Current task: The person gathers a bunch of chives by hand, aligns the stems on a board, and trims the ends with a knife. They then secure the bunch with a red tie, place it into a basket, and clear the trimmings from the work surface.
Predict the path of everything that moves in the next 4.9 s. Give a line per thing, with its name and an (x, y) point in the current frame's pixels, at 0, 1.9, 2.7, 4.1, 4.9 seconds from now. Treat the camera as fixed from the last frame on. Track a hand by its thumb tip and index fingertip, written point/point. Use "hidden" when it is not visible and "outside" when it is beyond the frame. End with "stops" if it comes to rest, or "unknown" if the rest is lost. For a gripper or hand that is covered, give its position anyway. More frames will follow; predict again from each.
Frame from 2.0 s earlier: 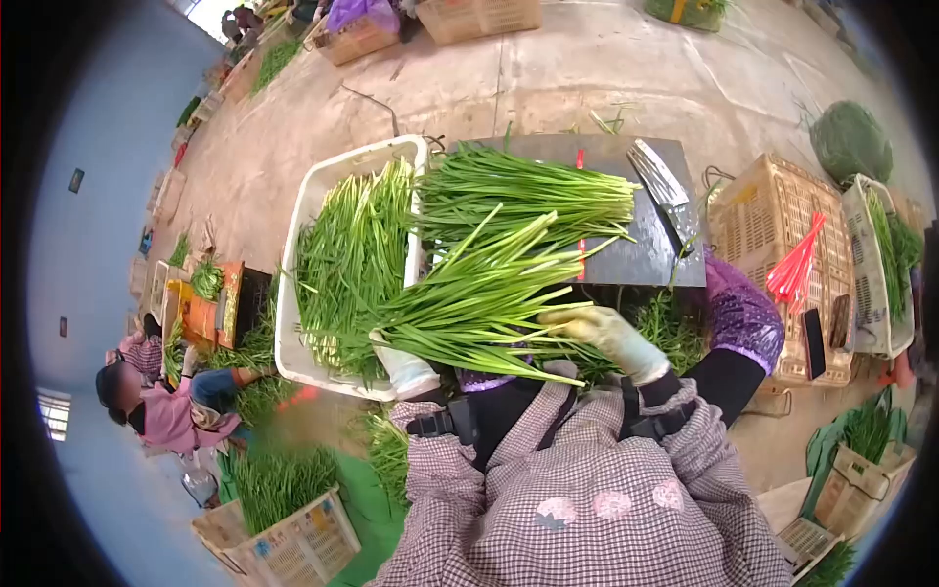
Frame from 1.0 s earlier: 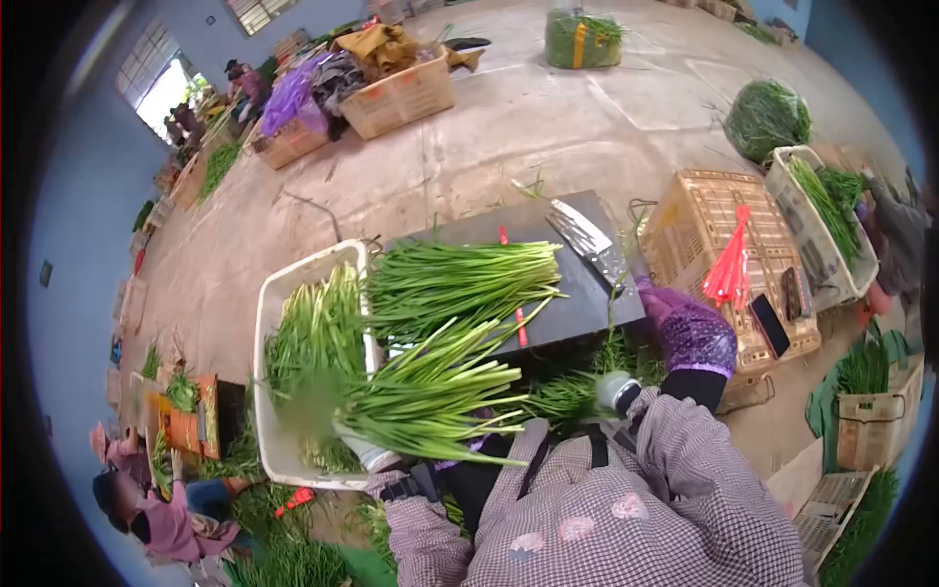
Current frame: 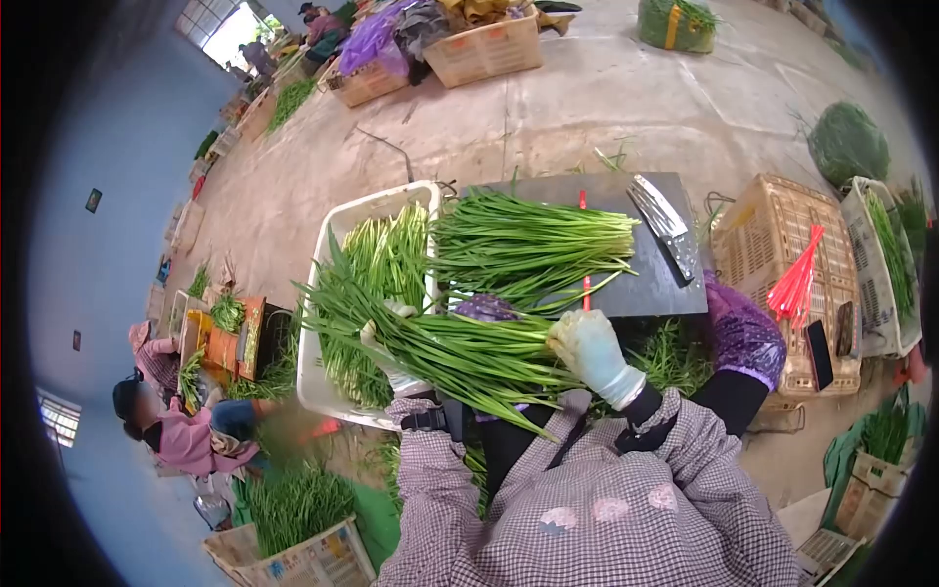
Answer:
handful of green chives: (458, 349) (474, 355) (474, 357) (688, 241) (651, 258)
left hand: (368, 325)/(387, 305) (377, 346)/(390, 332) (373, 344)/(386, 329) (553, 186)/(579, 181) (658, 330)/(670, 330)
right hand: (549, 343)/(558, 339) (625, 383)/(626, 367) (592, 346)/(596, 340) (807, 353)/(818, 295) (640, 382)/(669, 340)

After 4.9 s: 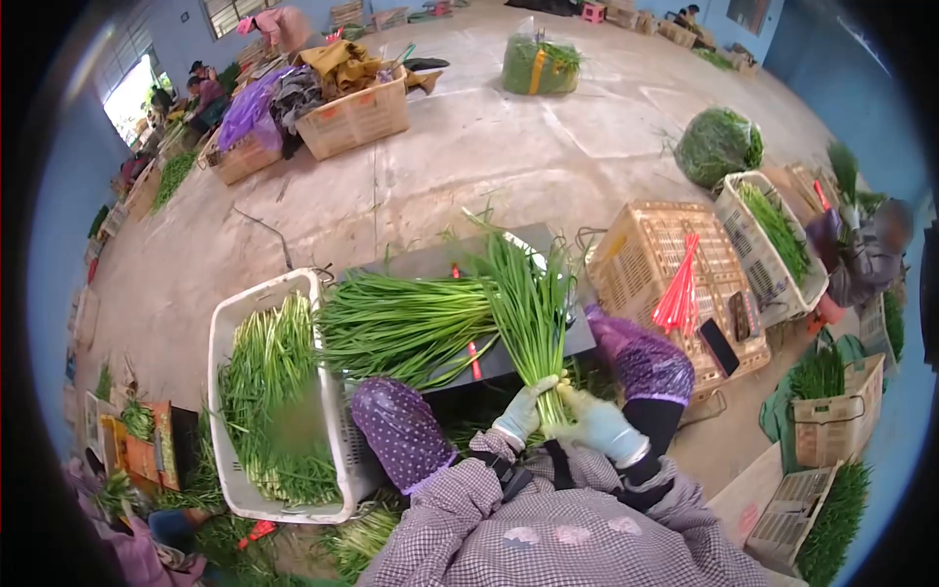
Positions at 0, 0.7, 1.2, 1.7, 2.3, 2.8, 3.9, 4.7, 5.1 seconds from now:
handful of green chives: (531, 316) (632, 209) (487, 245) (338, 348) (327, 346) (319, 384) (302, 396) (282, 421) (294, 402)
left hand: (552, 378)/(564, 374) (581, 329)/(553, 279) (536, 306)/(531, 283) (337, 338)/(335, 312) (357, 355)/(352, 315) (345, 394)/(339, 346) (330, 408)/(321, 359) (294, 429)/(279, 392) (311, 405)/(298, 366)
right hand: (548, 430)/(565, 385) (570, 292)/(580, 268) (529, 305)/(525, 265) (537, 324)/(539, 327) (442, 348)/(435, 337) (469, 367)/(470, 359) (446, 399)/(445, 393) (532, 426)/(534, 423) (432, 444)/(406, 435)

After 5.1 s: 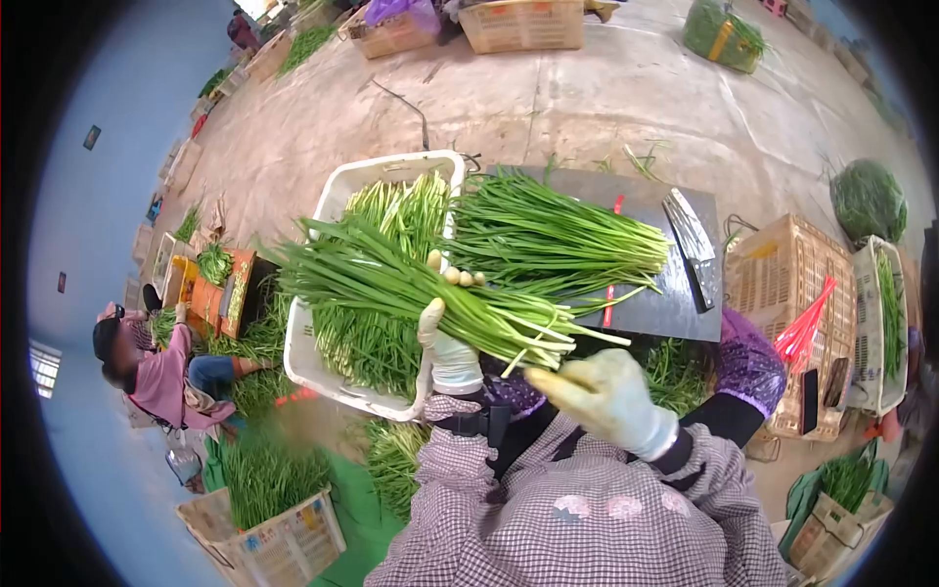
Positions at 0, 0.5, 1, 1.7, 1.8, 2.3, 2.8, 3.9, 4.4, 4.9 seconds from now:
handful of green chives: (418, 293) (416, 301) (462, 312) (457, 294) (465, 295) (453, 291) (394, 296) (472, 281) (478, 286) (434, 306)
left hand: (440, 304)/(436, 255) (408, 299)/(414, 260) (452, 308)/(464, 274) (462, 300)/(468, 270) (469, 300)/(477, 269) (453, 293)/(458, 260) (402, 292)/(404, 272) (478, 290)/(501, 250) (486, 295)/(492, 271) (428, 307)/(426, 290)
right hand: (566, 392)/(546, 375) (701, 343)/(704, 330) (684, 262)/(684, 245) (612, 350)/(610, 324) (601, 348)/(600, 332) (610, 345)/(609, 340) (813, 251)/(804, 241) (623, 330)/(621, 323) (594, 337)/(590, 312) (628, 366)/(629, 352)

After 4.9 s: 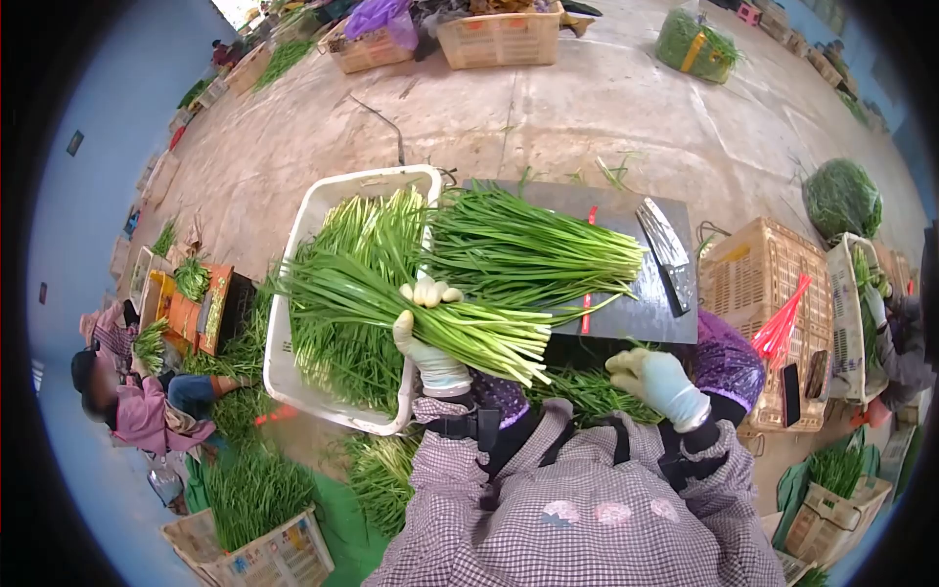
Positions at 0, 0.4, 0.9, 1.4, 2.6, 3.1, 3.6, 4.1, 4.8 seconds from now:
handful of green chives: (418, 316) (432, 304) (424, 306) (480, 283) (543, 225) hidden hidden hidden hidden
left hand: (412, 317)/(409, 300) (451, 327)/(449, 309) (437, 317)/(433, 303) (495, 290)/(506, 261) (595, 266)/(587, 214) (592, 275)/(586, 212) (589, 268)/(590, 219) stops
right hand: (609, 369)/(609, 355) (543, 340)/(549, 332) (625, 366)/(632, 355) (571, 356)/(570, 300) (652, 204)/(656, 186) (593, 223)/(601, 235) (596, 285)/(596, 228) (587, 277)/(592, 249) (549, 304)/(559, 306)

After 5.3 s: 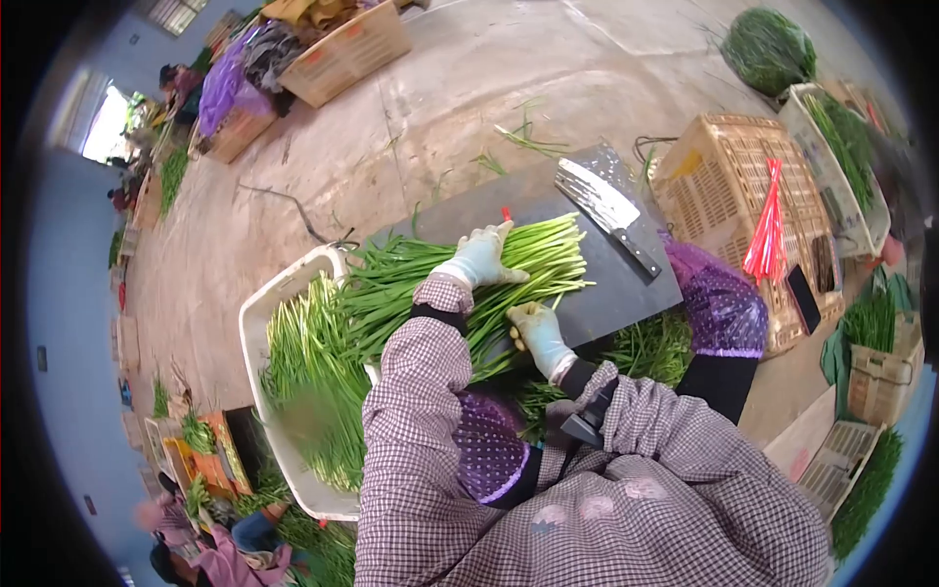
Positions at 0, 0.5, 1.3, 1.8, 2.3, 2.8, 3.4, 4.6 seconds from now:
large bunch of green chives: (458, 282) (461, 282) (468, 284) (461, 283) (454, 287) (436, 288) (448, 291) (440, 302)
red tie: (506, 214) (506, 214) (506, 214) (506, 214) (506, 214) (534, 287) (531, 279) (521, 257)
left hand: (523, 281)/(508, 221) (523, 279)/(508, 221) (522, 280)/(508, 222) (524, 284)/(506, 222) (524, 284)/(506, 225) (522, 290)/(506, 225) (530, 299)/(510, 251) (535, 300)/(517, 261)
right hand: (509, 306)/(511, 318) (523, 316)/(517, 322) (583, 362)/(590, 362) (562, 298)/(569, 298) (566, 352)/(552, 334) (525, 278)/(529, 272) (513, 222)/(510, 194) (527, 293)/(527, 285)

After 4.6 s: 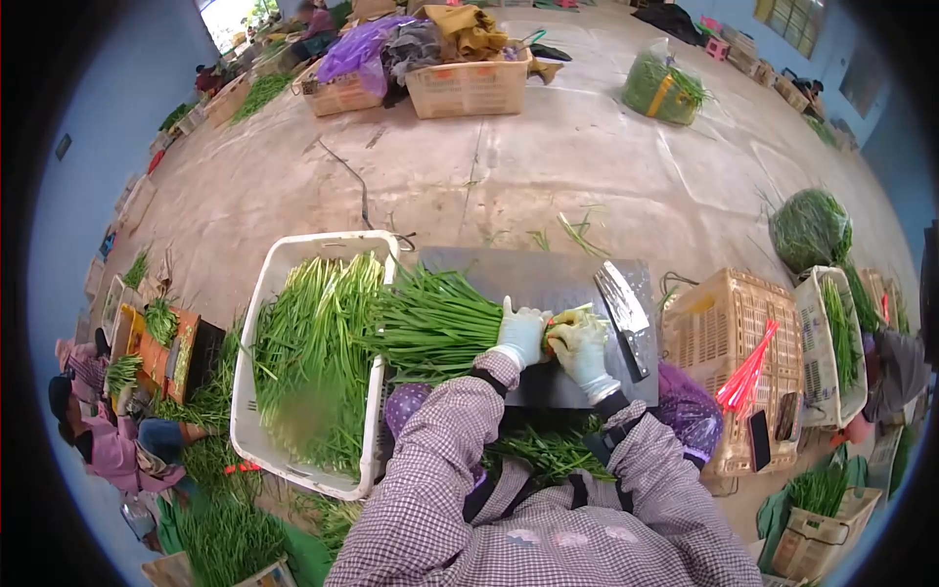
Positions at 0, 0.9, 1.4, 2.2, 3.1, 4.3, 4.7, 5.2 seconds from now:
large bunch of green chives: (472, 323) (475, 325) (476, 329) (482, 325) (518, 345) (518, 336) (490, 328) (475, 326)
left hand: (547, 355)/(546, 320) (553, 351)/(555, 317) (559, 335)/(555, 321) (549, 324)/(546, 322) (549, 342)/(543, 335) (568, 349)/(561, 334) (547, 339)/(542, 334) (528, 368)/(532, 345)
right hand: (549, 343)/(552, 337) (546, 331)/(554, 322) (548, 323)/(553, 317) (553, 335)/(557, 334) (549, 337)/(551, 334) (558, 320)/(557, 319) (557, 351)/(560, 353) (517, 327)/(516, 321)

